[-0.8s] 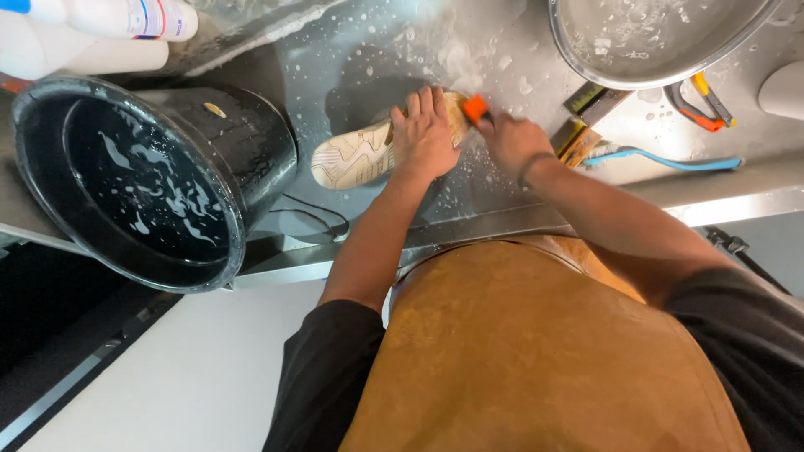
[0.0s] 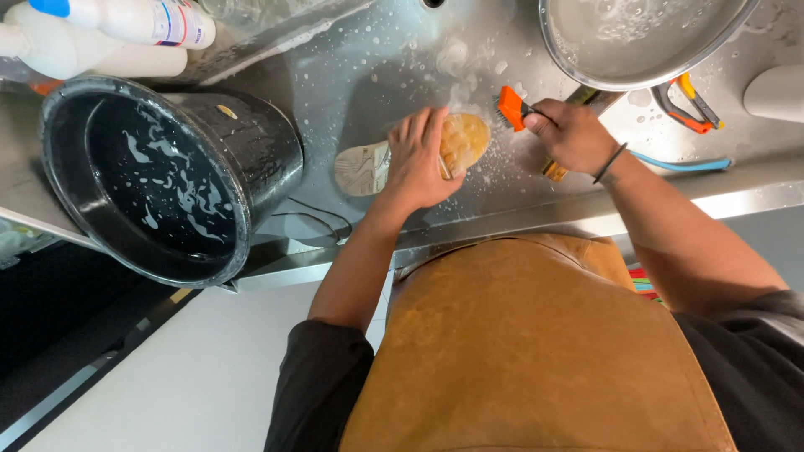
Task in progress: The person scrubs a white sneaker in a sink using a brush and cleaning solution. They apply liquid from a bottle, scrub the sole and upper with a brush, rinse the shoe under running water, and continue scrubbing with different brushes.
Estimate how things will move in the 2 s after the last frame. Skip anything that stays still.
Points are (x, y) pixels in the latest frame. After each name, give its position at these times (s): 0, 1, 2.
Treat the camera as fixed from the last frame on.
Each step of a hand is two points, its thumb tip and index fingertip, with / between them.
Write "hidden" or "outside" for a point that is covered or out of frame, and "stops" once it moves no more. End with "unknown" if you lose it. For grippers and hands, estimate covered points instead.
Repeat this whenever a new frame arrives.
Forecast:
white sneaker with tan sole: (415, 156) (439, 180) (459, 172)
orange brush with black handle: (513, 108) (508, 120) (496, 112)
left hand: (459, 174)/(445, 107) (455, 206)/(449, 136) (446, 199)/(451, 130)
right hand: (526, 113)/(534, 125) (522, 92)/(547, 107) (496, 94)/(533, 103)

